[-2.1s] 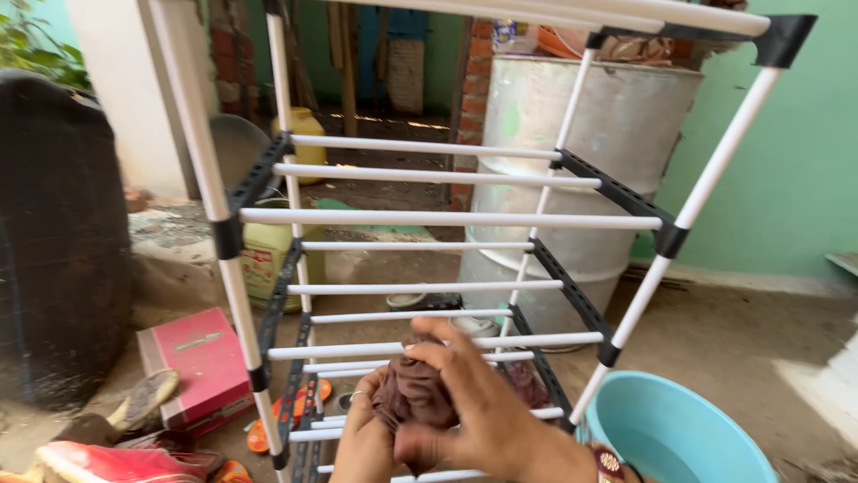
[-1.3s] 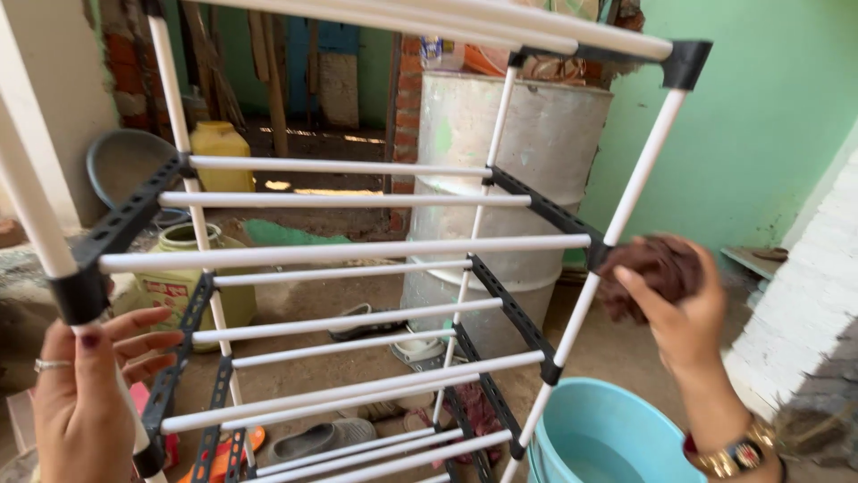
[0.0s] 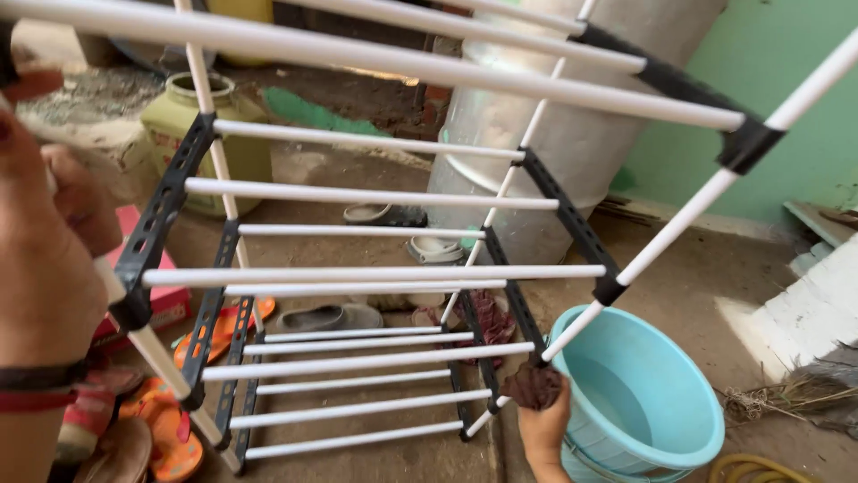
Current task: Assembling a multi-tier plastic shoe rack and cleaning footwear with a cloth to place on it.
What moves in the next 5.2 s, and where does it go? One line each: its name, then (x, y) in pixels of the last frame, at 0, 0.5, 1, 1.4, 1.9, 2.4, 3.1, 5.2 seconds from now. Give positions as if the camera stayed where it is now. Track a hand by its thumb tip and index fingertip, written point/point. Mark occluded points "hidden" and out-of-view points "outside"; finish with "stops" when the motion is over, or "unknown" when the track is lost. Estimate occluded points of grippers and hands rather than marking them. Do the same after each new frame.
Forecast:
white and black plastic shoe rack: (375, 221) (378, 234) (378, 232) (374, 228) (398, 235) (377, 267) (410, 252) (227, 258)
brown cleaning cloth: (532, 386) (521, 365) (452, 342) (515, 320) (524, 305) (445, 323) (296, 357) (265, 378)
left hand: outside/(61, 101) (68, 171)/(94, 162) (447, 309)/(442, 300) (508, 288)/(503, 293) (533, 320)/(518, 296) (538, 342)/(533, 318) (260, 376)/(285, 337) (172, 334)/(180, 317)
right hand: (516, 388)/(543, 374) (502, 379)/(535, 342) (579, 360)/(612, 333) (571, 336)/(522, 332) (563, 330)/(549, 304) (576, 342)/(546, 315) (567, 348)/(556, 343) (277, 408)/(249, 384)

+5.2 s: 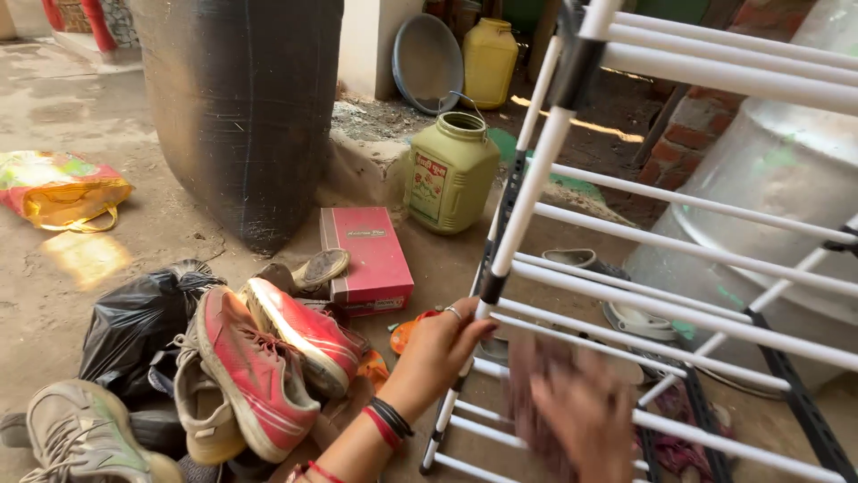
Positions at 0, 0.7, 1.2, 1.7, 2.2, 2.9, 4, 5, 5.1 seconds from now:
white and black plastic shoe rack: (657, 275) (771, 200) (788, 198) (821, 196) outside outside outside outside (842, 320)
brown cleaning cloth: (539, 389) (497, 45) outside outside outside hidden outside outside outside
left hand: (489, 322)/(488, 310) (458, 346)/(465, 345) unknown
right hand: (538, 423)/(532, 389) (489, 143)/(495, 35) (503, 90)/(459, 30) outside outside unknown

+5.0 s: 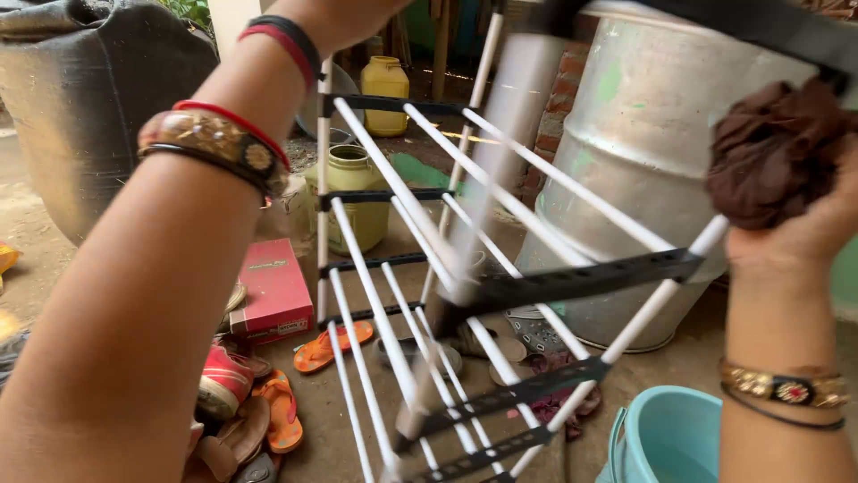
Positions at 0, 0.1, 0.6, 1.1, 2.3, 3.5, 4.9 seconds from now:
white and black plastic shoe rack: (489, 262) (458, 266) (419, 195) (397, 164) (426, 219) (391, 264) (421, 238)
brown cleaning cloth: (775, 152) (691, 180) (617, 303) (363, 200) (306, 379) (474, 403) (487, 351)
right hand: (840, 143)/(800, 113) (730, 168)/(712, 143) (629, 300)/(644, 261) (359, 182)/(352, 133) (340, 368)/(348, 336) (467, 399)/(480, 372) (481, 357)/(490, 331)

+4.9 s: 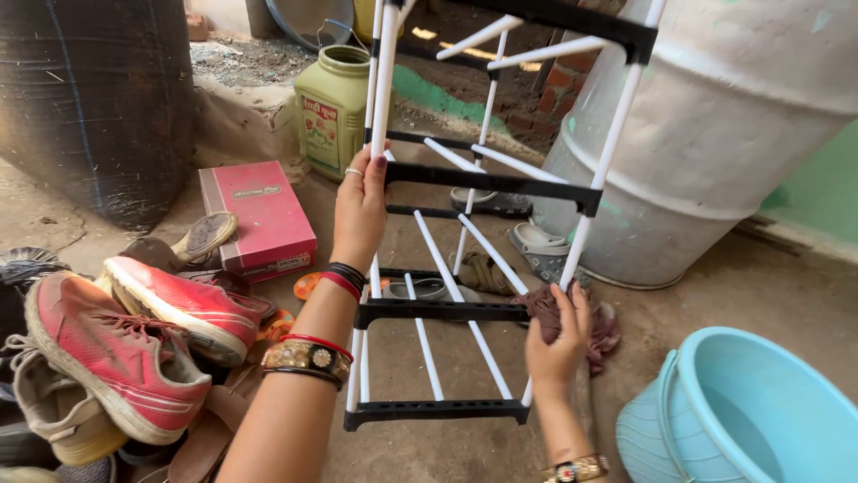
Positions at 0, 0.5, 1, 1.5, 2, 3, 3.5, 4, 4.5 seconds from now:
white and black plastic shoe rack: (476, 181) (465, 167) (454, 154) (435, 147) (424, 149) (451, 184) (438, 177) (448, 161) (460, 160)
brown cleaning cloth: (543, 311) (430, 298) (520, 249) (670, 200) (791, 218) (358, 329) (498, 320) (391, 333) (391, 333)
left hand: (385, 161)/(388, 148) (372, 145)/(383, 134) (365, 244)/(369, 232) (352, 225)/(355, 211) (336, 219)/(339, 204) (372, 196)/(374, 183) (372, 189)/(371, 177) (389, 148)/(350, 140) (383, 211)/(355, 186)
right hand: (534, 317)/(548, 289) (430, 313)/(437, 283) (521, 256)/(521, 226) (695, 188)/(685, 168) (832, 209)/(822, 182) (366, 340)/(363, 317) (488, 319)/(491, 311) (385, 328)/(388, 308) (385, 328)/(391, 314)

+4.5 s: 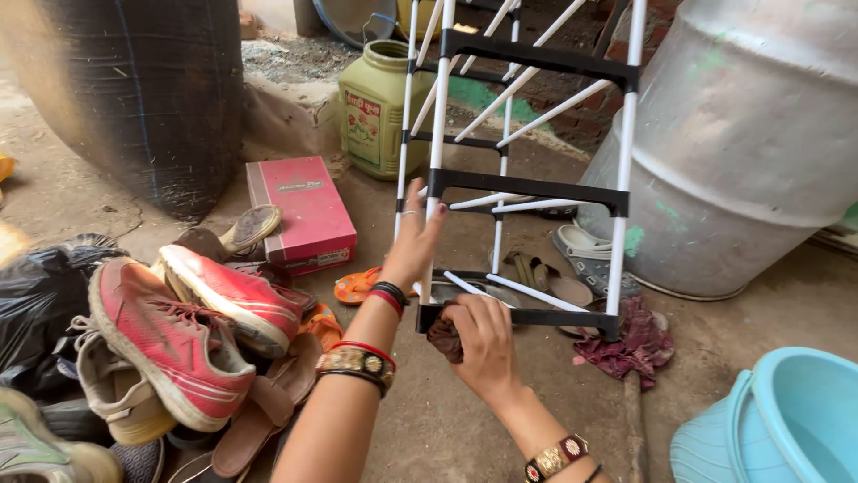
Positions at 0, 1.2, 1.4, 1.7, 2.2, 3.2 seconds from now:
white and black plastic shoe rack: (523, 154) (525, 169) (518, 170) (522, 153) (499, 140) (520, 154)
brown cleaning cloth: (446, 335) (630, 341) (617, 357) (543, 383) (504, 270) (413, 365)
left hand: (439, 207)/(410, 180) (446, 217)/(427, 187) (439, 215)/(421, 187) (442, 208)/(423, 178) (522, 255)/(505, 226) (380, 319)/(394, 328)
right hand: (439, 329)/(447, 315) (624, 314)/(615, 314) (626, 333)/(604, 333) (541, 358)/(525, 342) (549, 251)/(535, 210) (457, 321)/(476, 340)

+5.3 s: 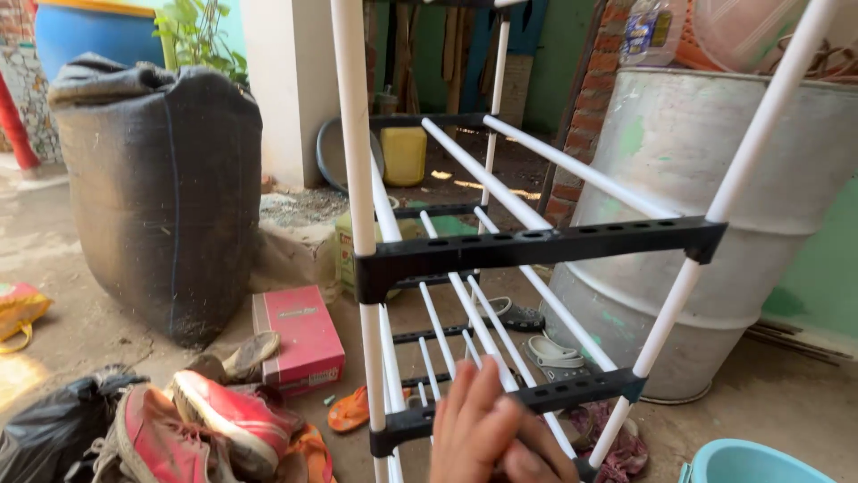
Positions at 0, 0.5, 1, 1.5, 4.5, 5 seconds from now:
white and black plastic shoe rack: (503, 248) (518, 246) (528, 270) (545, 262) (557, 344) (569, 342)
brown cleaning cloth: (534, 449) (789, 243) (670, 401) (656, 382) hidden hidden
left hand: (483, 426)/(452, 401) (389, 268)/(359, 201) (398, 264)/(369, 200) (427, 265)/(390, 190) (382, 305)/(375, 270) outside
right hand: (458, 463)/(449, 440) (765, 262)/(815, 177) (637, 414)/(649, 383) (653, 411)/(652, 354) unknown

